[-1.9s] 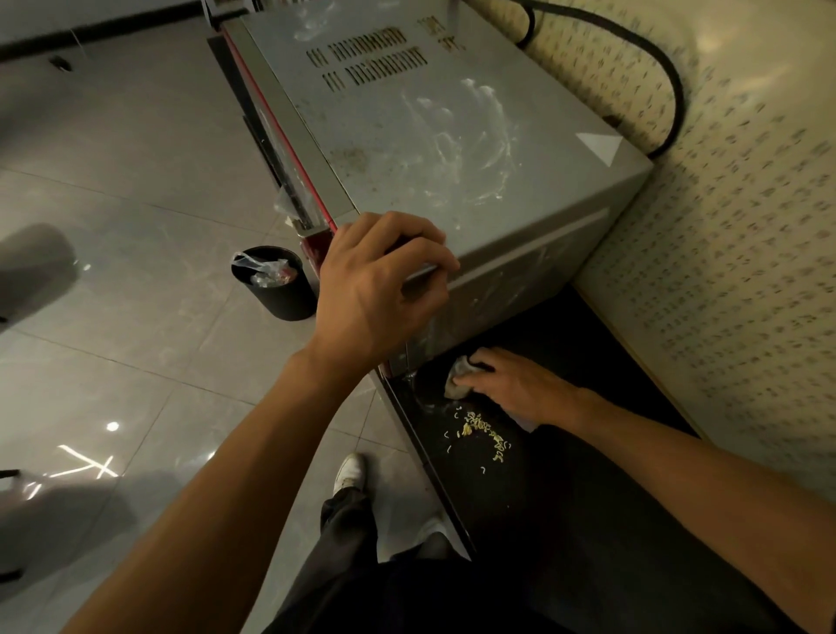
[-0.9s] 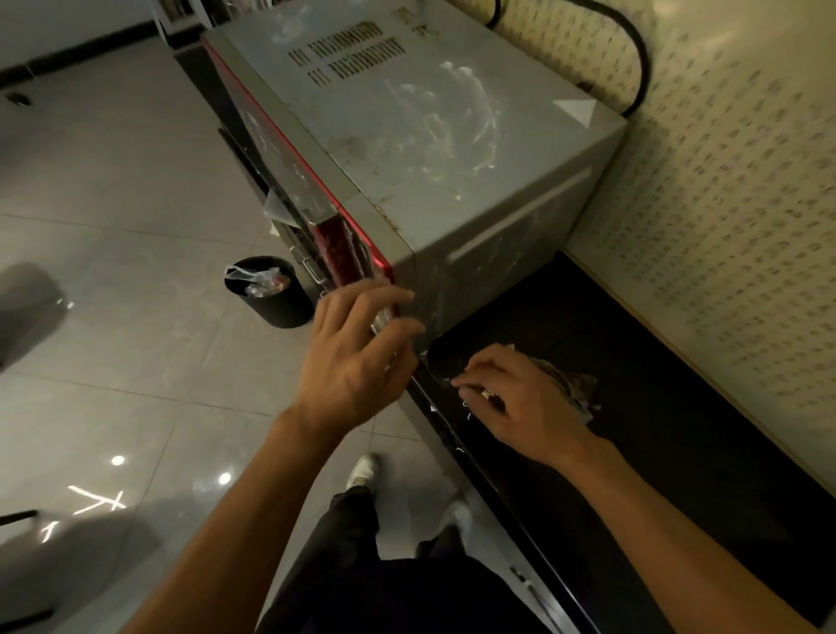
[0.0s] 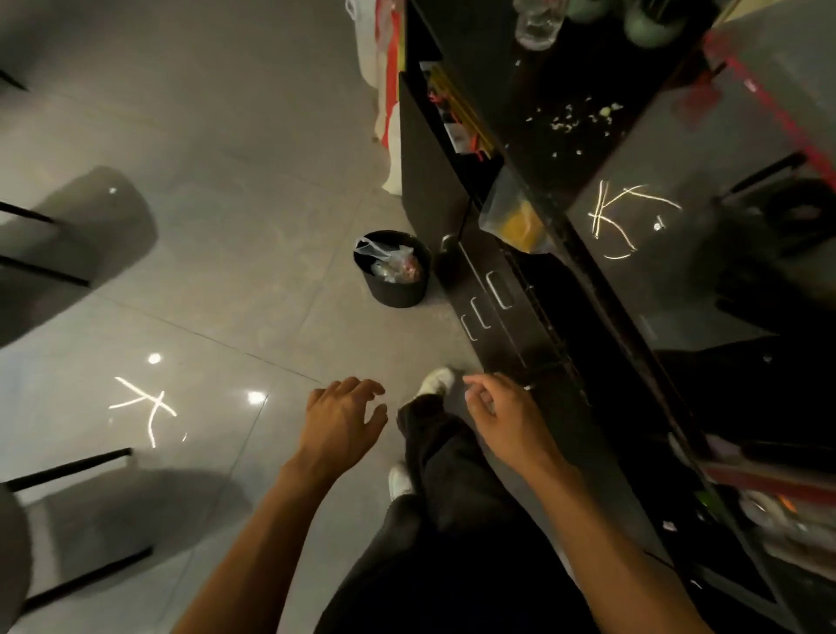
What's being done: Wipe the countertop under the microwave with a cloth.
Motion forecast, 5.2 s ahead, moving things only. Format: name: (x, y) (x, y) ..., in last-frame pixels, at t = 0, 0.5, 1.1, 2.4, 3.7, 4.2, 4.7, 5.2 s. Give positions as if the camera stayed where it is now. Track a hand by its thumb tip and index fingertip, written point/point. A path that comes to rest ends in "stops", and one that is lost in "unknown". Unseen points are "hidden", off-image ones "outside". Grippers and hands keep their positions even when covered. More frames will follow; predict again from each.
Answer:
grey cleaning cloth: hidden hidden hidden hidden outside (800, 529) (767, 544) (721, 562)
black trash bin with plastic bag: (393, 267) (393, 267) (396, 270) (435, 345) (612, 594) (656, 621) outside outside
left hand: (385, 403)/(381, 391) (368, 279)/(365, 279) (367, 267)/(355, 266) (374, 321)/(390, 288) (607, 579)/(621, 541) outside/(646, 584) outside/(672, 618) outside/(679, 601)
right hand: (469, 396)/(464, 381) (418, 279)/(416, 278) (406, 279)/(404, 276) (444, 311)/(444, 304) outside outside outside outside

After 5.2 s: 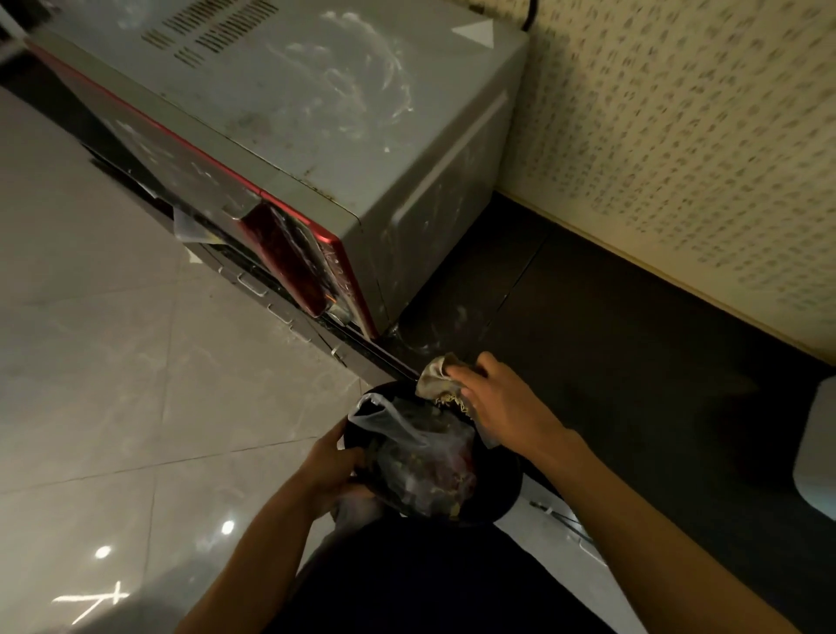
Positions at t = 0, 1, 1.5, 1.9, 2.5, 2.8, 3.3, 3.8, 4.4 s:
grey cleaning cloth: (444, 382) (498, 324) (435, 314) (420, 339) (440, 306) (398, 337) (530, 328) (441, 341) (498, 304)
black trash bin with plastic bag: (432, 455) (415, 445) (416, 444) (408, 437) (377, 421) (385, 422) (398, 432) (400, 436) (412, 444)
left hand: (365, 465)/(367, 418) (346, 439)/(356, 393) (345, 444)/(355, 396) (338, 437)/(348, 391) (312, 431)/(317, 384) (319, 432)/(325, 384) (330, 441)/(333, 398) (336, 455)/(335, 410) (345, 466)/(342, 419)
right hand: (463, 392)/(446, 364) (506, 334)/(515, 312) (444, 328)/(440, 309) (434, 354)/(429, 330) (441, 299)/(441, 278) (407, 351)/(399, 333) (539, 349)/(545, 320) (453, 360)/(453, 340) (514, 333)/(504, 302)

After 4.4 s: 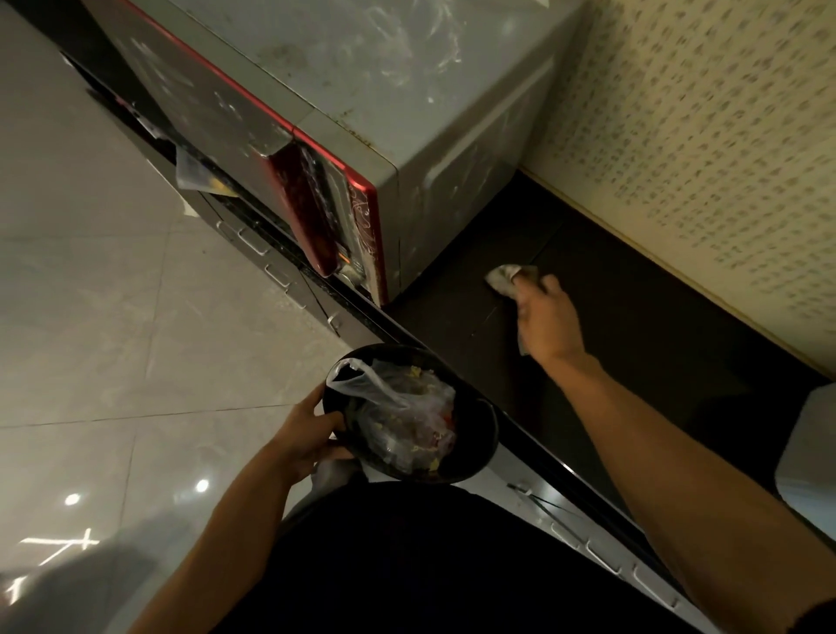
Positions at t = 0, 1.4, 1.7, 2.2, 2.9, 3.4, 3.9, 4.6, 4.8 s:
grey cleaning cloth: (511, 284) (367, 359) (260, 342) (89, 265) (89, 113) (128, 101) (180, 64) (159, 70) (189, 69)
black trash bin with plastic bag: (410, 414) (368, 414) (283, 408) (113, 343) (69, 191) (69, 148) (76, 133) (87, 135) (91, 135)
left hand: (343, 429)/(341, 383) (311, 446)/(305, 400) (215, 446)/(212, 403) (41, 384)/(33, 349) outside/(12, 171) (12, 132)/(48, 116) (24, 112)/(65, 104) (35, 113)/(75, 106) (39, 114)/(78, 107)
right hand: (523, 314)/(517, 282) (383, 372)/(374, 347) (275, 354)/(270, 329) (86, 262)/(97, 240) (86, 107)/(105, 97) (117, 99)/(148, 96) (170, 81)/(194, 57) (157, 90)/(167, 61) (186, 71)/(204, 61)

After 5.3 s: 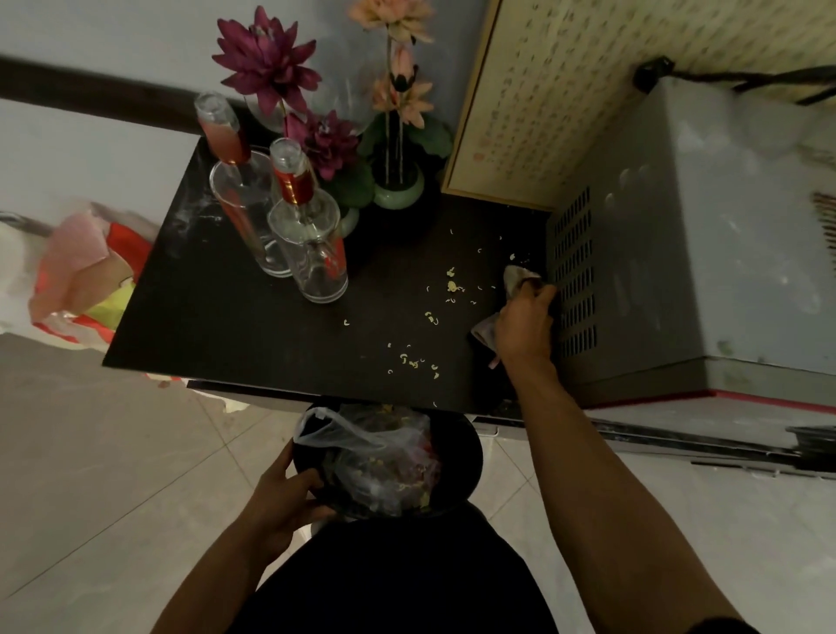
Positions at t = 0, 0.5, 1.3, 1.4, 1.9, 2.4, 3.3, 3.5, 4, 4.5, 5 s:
grey cleaning cloth: (509, 298) (468, 291) (468, 256) (450, 268) (458, 219) (412, 285) (381, 381) (377, 400) (375, 395) (442, 312) (370, 270)
left hand: (327, 487)/(317, 438) (326, 487)/(315, 440) (325, 478)/(317, 434) (323, 480)/(314, 434) (323, 483)/(311, 435) (325, 482)/(311, 436) (324, 482)/(308, 434) (322, 483)/(307, 434) (323, 484)/(307, 433) (322, 487)/(307, 435) (319, 496)/(299, 446)
right hand: (505, 311)/(522, 285) (475, 297)/(480, 278) (487, 272)/(474, 245) (471, 280)/(455, 254) (477, 231)/(464, 213) (435, 296)/(420, 280) (401, 397)/(383, 378) (399, 414)/(379, 394) (395, 411)/(381, 390) (451, 319)/(454, 293) (386, 280)/(366, 264)

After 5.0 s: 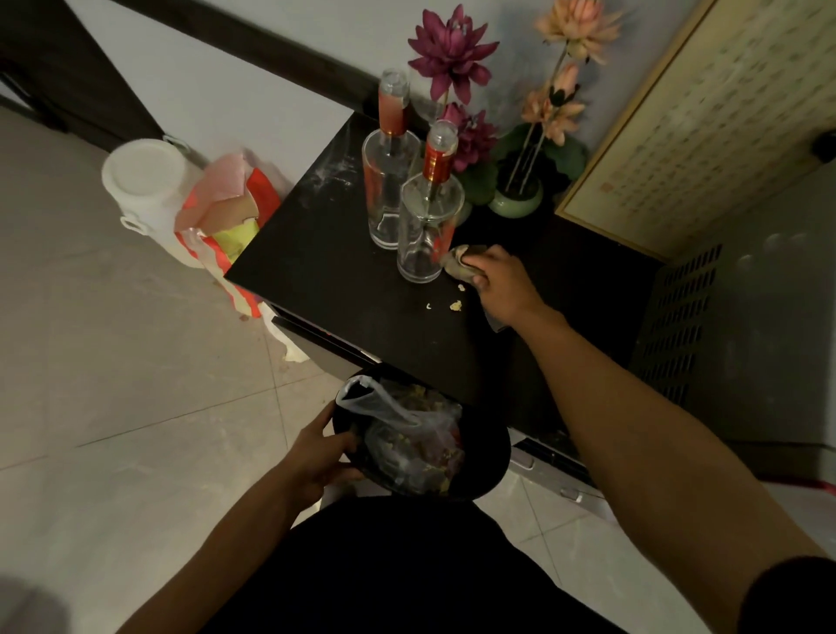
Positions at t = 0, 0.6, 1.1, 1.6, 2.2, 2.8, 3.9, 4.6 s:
grey cleaning cloth: (464, 267) (433, 302) (404, 372) (425, 363) (476, 349) (476, 349) (535, 353) (618, 274)
black trash bin with plastic bag: (422, 437) (408, 435) (407, 434) (414, 438) (412, 446) (436, 468) (496, 518) (491, 512)
left hand: (359, 452)/(353, 403) (345, 456)/(340, 402) (348, 447)/(339, 398) (355, 450)/(351, 399) (355, 452)/(362, 402) (375, 455)/(383, 408) (526, 365)/(552, 333) (618, 277)/(622, 260)
right hand: (477, 280)/(463, 260) (448, 319)/(433, 298) (423, 384)/(403, 371) (442, 386)/(427, 365) (504, 440)/(507, 437) (499, 528)/(509, 489) (534, 614)/(552, 586) (517, 608)/(547, 585)

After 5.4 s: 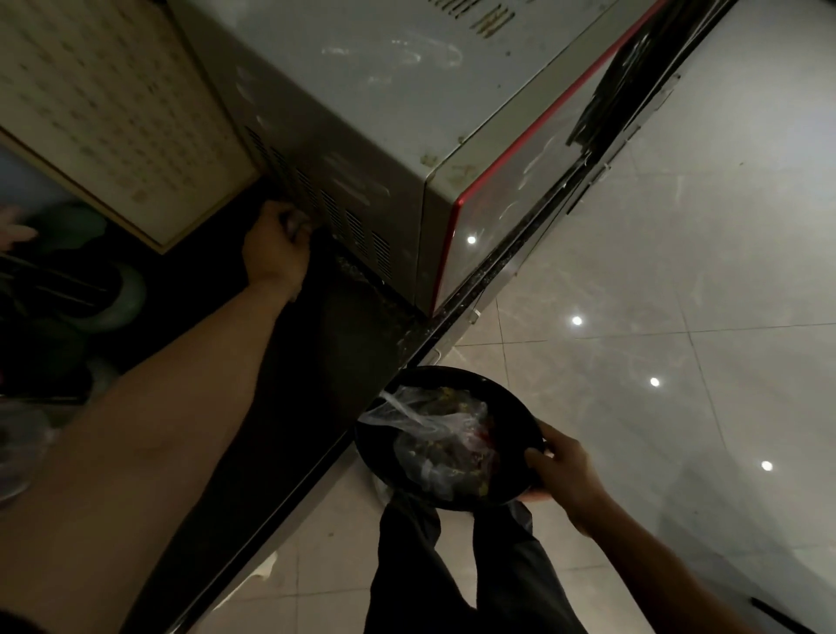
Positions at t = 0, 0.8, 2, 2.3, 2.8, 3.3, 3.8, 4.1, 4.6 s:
grey cleaning cloth: (295, 227) (385, 303) (371, 319) (409, 329) (450, 328) (461, 397) (426, 491) (381, 560) (363, 581)
black trash bin with plastic bag: (451, 438) (450, 436) (471, 415) (499, 396) (507, 383) (502, 402) (465, 488) (398, 553) (371, 564)
left hand: (302, 229)/(290, 211) (382, 316)/(369, 318) (378, 328)/(351, 305) (412, 347)/(403, 319) (453, 343)/(442, 323) (462, 389)/(460, 372) (419, 502)/(413, 483) (368, 563)/(359, 549) (357, 585)/(349, 572)
right hand: (534, 455)/(523, 420) (535, 428)/(518, 399) (545, 406)/(534, 378) (568, 397)/(563, 371) (565, 392)/(561, 362) (567, 403)/(557, 373) (523, 467)/(498, 438) (446, 525)/(426, 495) (407, 527)/(392, 510)

